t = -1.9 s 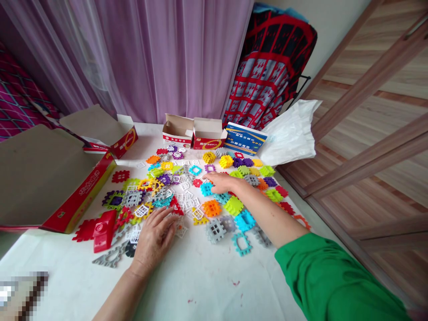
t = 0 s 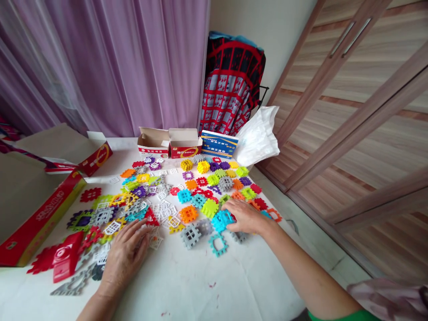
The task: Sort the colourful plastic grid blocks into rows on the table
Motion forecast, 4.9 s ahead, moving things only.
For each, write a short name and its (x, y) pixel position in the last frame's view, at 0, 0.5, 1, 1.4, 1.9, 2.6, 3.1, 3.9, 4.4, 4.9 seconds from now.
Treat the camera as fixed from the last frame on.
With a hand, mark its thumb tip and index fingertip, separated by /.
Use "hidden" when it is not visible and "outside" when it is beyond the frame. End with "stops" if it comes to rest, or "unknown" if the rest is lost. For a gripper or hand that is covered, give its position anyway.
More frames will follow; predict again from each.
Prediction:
right hand: (230, 226)/(222, 213) (228, 226)/(222, 214) (205, 214)/(206, 190) (204, 214)/(208, 195) (204, 215)/(208, 198) (204, 211)/(211, 196) (195, 206)/(198, 193) (194, 208)/(196, 193) (193, 205)/(199, 191) (222, 178)/(221, 173)

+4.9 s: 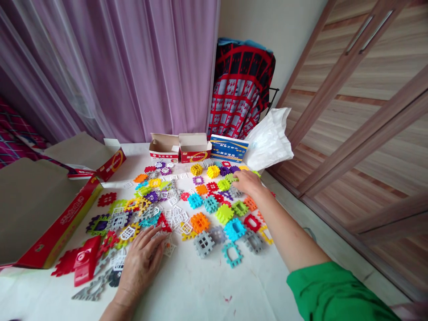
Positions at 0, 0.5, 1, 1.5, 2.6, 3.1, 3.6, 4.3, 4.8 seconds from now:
right hand: (234, 184)/(233, 179) (227, 191)/(219, 184) (227, 193)/(220, 186) (226, 191)/(219, 184) (222, 173)/(218, 165) (221, 179)/(215, 168) (225, 170)/(219, 161) (267, 165)/(262, 161) (263, 165)/(257, 162)

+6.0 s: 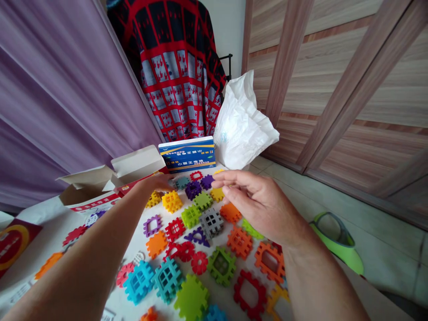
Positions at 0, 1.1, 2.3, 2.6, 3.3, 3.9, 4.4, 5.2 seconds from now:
left hand: (174, 191)/(176, 179) (173, 187)/(174, 179) (192, 202)/(201, 188) (189, 201)/(201, 185) unknown
right hand: (223, 187)/(210, 180) (226, 187)/(213, 178) (229, 186)/(216, 176) stops

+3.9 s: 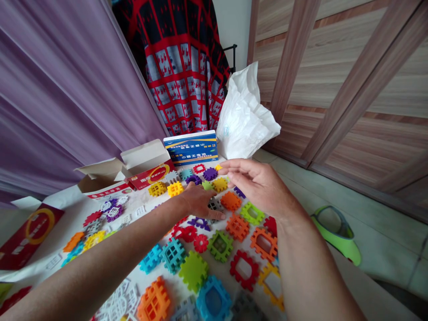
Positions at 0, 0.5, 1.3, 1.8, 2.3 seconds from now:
left hand: (228, 219)/(216, 196) (225, 214)/(216, 194) (211, 186)/(211, 185) (210, 188)/(213, 184) (215, 186)/(229, 182)
right hand: (229, 174)/(218, 168) (227, 173)/(218, 167) (226, 173)/(216, 167) (226, 174)/(217, 167) (247, 161)/(240, 155)

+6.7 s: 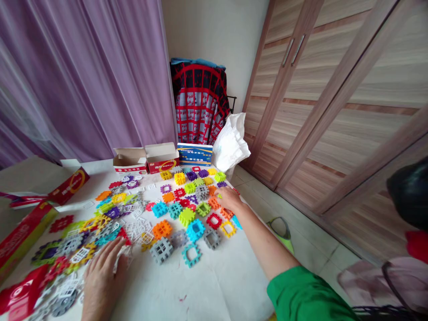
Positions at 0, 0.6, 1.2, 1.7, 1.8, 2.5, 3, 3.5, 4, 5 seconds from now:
right hand: (220, 198)/(215, 195) (219, 203)/(209, 202) (226, 216)/(228, 205) (222, 215)/(228, 207) (222, 215)/(228, 208) (219, 226)/(213, 225) (219, 224)/(219, 228) (213, 213)/(204, 210) (208, 218)/(194, 207) (182, 225)/(186, 208)

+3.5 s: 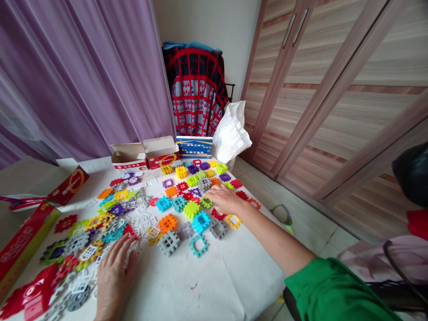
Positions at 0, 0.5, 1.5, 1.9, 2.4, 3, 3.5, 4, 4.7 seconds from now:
right hand: (218, 205)/(208, 202) (212, 209)/(198, 199) (187, 218)/(190, 201) (186, 215)/(193, 199) (184, 216)/(193, 199) (174, 212)/(180, 198) (168, 211)/(178, 196) (157, 210)/(164, 201) (214, 200)/(212, 207)

